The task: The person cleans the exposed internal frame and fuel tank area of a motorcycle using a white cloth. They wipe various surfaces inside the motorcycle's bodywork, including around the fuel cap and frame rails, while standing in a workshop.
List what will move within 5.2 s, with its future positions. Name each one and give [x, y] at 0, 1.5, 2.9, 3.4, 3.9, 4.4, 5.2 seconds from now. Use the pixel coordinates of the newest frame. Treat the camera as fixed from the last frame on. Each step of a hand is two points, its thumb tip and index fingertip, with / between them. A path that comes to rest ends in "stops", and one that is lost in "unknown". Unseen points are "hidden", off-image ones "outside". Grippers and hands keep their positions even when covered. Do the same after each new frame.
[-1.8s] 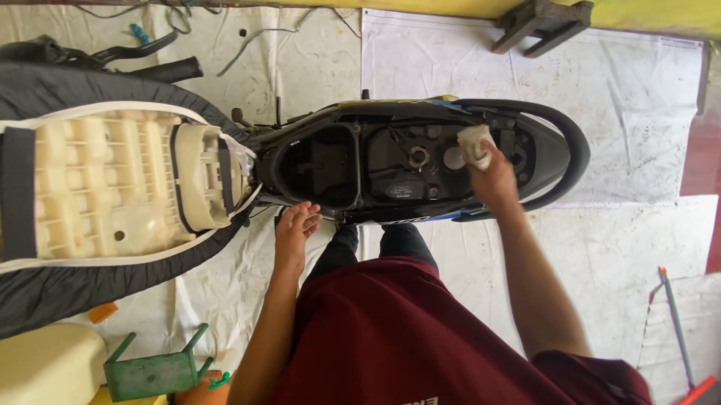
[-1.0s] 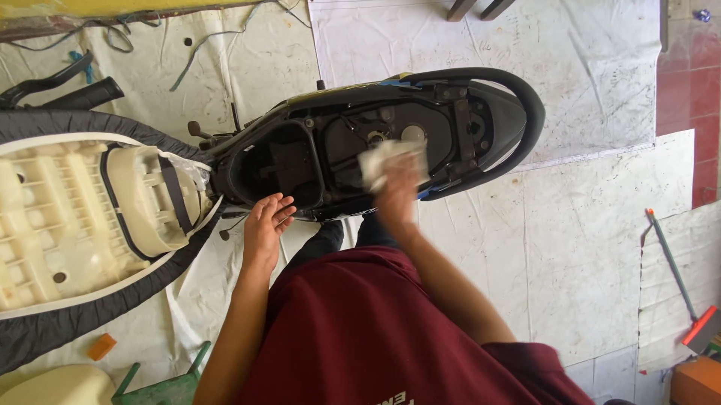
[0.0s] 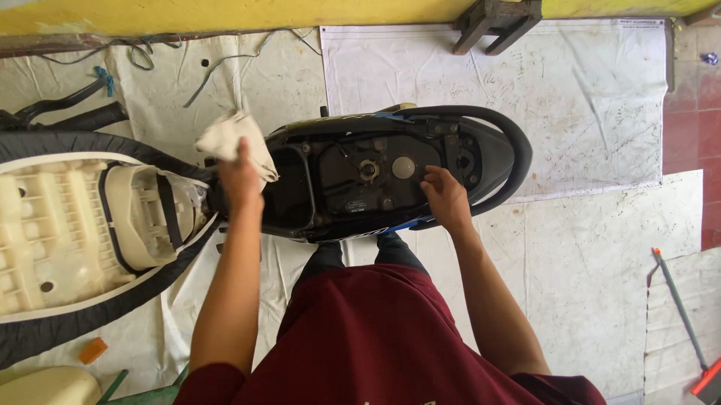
white cloth: [237, 144] [350, 205] [315, 157] [400, 157] [397, 146] [405, 140] [410, 166]
left hand: [250, 141]/[249, 139] [357, 208]/[360, 207] [225, 227]/[239, 219] [270, 197]/[282, 195] [274, 207]/[287, 205] [268, 230]/[280, 228] [248, 219]/[262, 215]
right hand: [424, 186]/[428, 169] [403, 221]/[393, 184] [338, 154]/[315, 148] [415, 184]/[406, 162] [410, 167]/[408, 134] [430, 160]/[424, 133] [410, 199]/[421, 186]

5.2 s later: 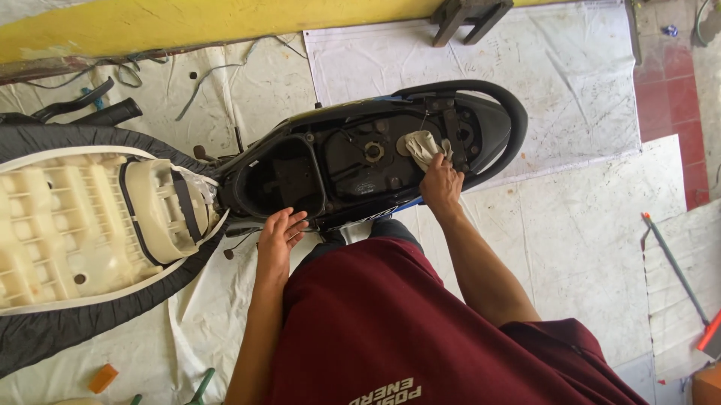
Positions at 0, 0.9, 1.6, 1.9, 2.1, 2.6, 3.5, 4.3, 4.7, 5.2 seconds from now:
white cloth: [425, 149] [348, 202] [403, 161] [384, 130] [373, 147] [360, 191] [368, 152] [347, 228] [382, 164] [337, 122]
left hand: [281, 212]/[291, 209] [342, 206]/[344, 193] [376, 172]/[382, 174] [314, 177]/[311, 173] [302, 209]/[296, 205] [284, 213]/[281, 210] [279, 195]/[290, 192] [291, 208]/[302, 204] [312, 204]/[322, 202] [322, 189]/[325, 186]
right hand: [428, 180]/[437, 166] [354, 225]/[346, 209] [410, 169]/[411, 154] [403, 139]/[401, 126] [377, 144]/[374, 143] [368, 182]/[354, 180] [382, 170]/[374, 151] [363, 218]/[346, 206] [395, 181]/[380, 156] [347, 133]/[328, 123]

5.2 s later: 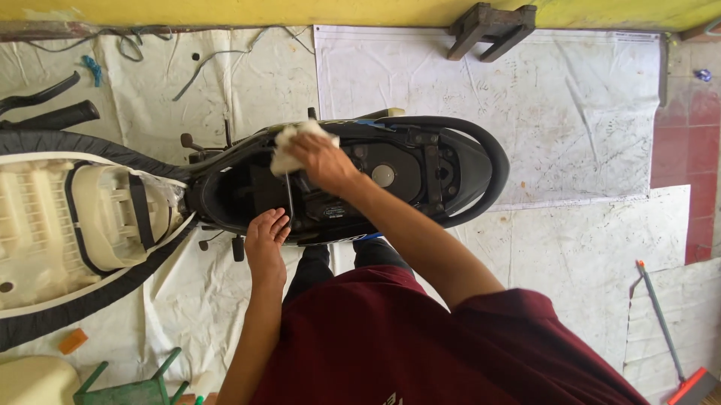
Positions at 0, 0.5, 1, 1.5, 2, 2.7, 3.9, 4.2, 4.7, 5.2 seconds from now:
white cloth: [297, 146] [379, 146] [408, 197] [411, 193] [293, 214] [344, 214] [256, 240] [260, 241] [291, 255] [324, 170]
left hand: [267, 216]/[274, 211] [325, 202]/[313, 197] [365, 215]/[344, 184] [327, 247]/[331, 213] [224, 262]/[227, 249] [222, 256]/[220, 237] [232, 240]/[228, 219] [250, 261]/[243, 234] [264, 240]/[269, 233] [242, 237]/[244, 226]
right hand: [307, 159]/[286, 146] [397, 154]/[380, 138] [418, 221]/[404, 205] [417, 218]/[412, 191] [308, 222]/[307, 210] [357, 237]/[341, 226] [274, 247]/[293, 206] [281, 267]/[274, 239] [307, 263]/[310, 244] [325, 185]/[328, 167]

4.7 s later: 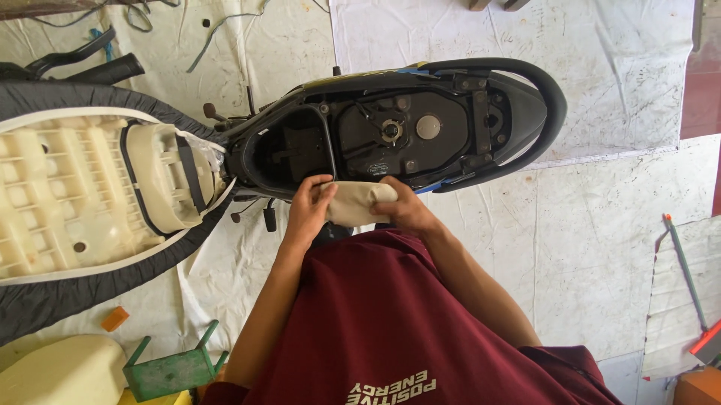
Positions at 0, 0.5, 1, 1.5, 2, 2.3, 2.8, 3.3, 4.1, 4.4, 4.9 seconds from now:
white cloth: [358, 202] [383, 116] [405, 109] [390, 173] [360, 170] [359, 155] [369, 154] [359, 145] [409, 158] [328, 218] [351, 194]
left hand: [334, 187]/[334, 182] [314, 183]/[311, 174] [311, 179]/[309, 170] [318, 170]/[316, 162] [285, 190]/[285, 182] [289, 185]/[290, 177] [286, 185]/[288, 177] [295, 185]/[296, 176] [304, 187]/[306, 179] [334, 210]/[319, 176] [335, 184]/[335, 173]
right hand: [375, 209]/[374, 192] [385, 132]/[386, 113] [424, 118]/[404, 108] [404, 177]/[396, 160] [357, 143]/[352, 136] [371, 147]/[357, 133] [377, 146]/[367, 131] [359, 165]/[355, 151] [405, 176]/[400, 168] [330, 210]/[325, 198] [400, 169]/[377, 185]

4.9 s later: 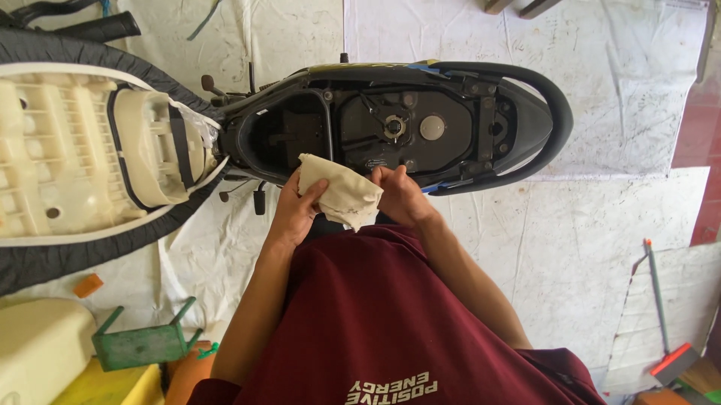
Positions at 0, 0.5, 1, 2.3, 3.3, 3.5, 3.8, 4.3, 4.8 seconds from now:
white cloth: [340, 191] [358, 117] [320, 163] [304, 161] [365, 104] [388, 129] [437, 73] [372, 79] [426, 126]
left hand: [324, 179]/[326, 168] [315, 204]/[297, 194] [322, 244]/[304, 241] [338, 217]/[330, 212] [344, 146]/[329, 139] [350, 122]/[327, 114] [358, 128]/[326, 114] [361, 146]/[344, 131] [354, 100]/[352, 77]
right hand: [393, 171]/[368, 185] [381, 131]/[371, 112] [335, 171]/[323, 160] [320, 168]/[296, 179] [372, 127]/[348, 113] [415, 143]/[398, 139] [461, 73]/[437, 54] [366, 93]/[349, 76] [433, 140]/[418, 134]

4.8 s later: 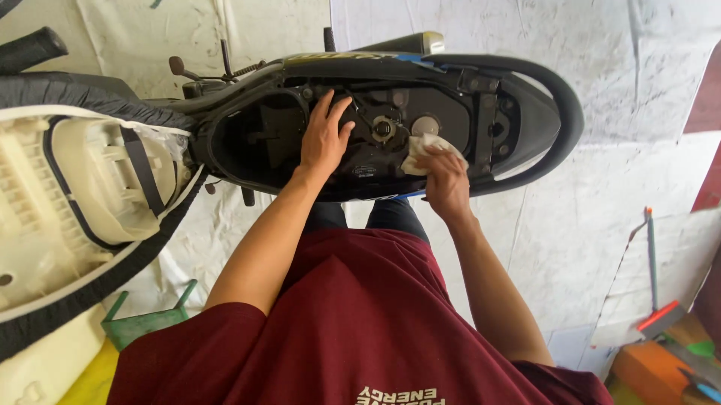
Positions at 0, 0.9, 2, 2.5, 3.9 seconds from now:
white cloth: [429, 155] [417, 143] [418, 143] [418, 147] [415, 111]
left hand: [350, 121]/[347, 96] [351, 107]/[350, 92] [354, 101]/[348, 91] [363, 109]/[360, 115] [336, 128]/[343, 82]
right hand: [436, 171]/[420, 163] [435, 137]/[421, 128] [436, 138]/[423, 128] [434, 142]/[423, 132] [407, 130]/[420, 101]

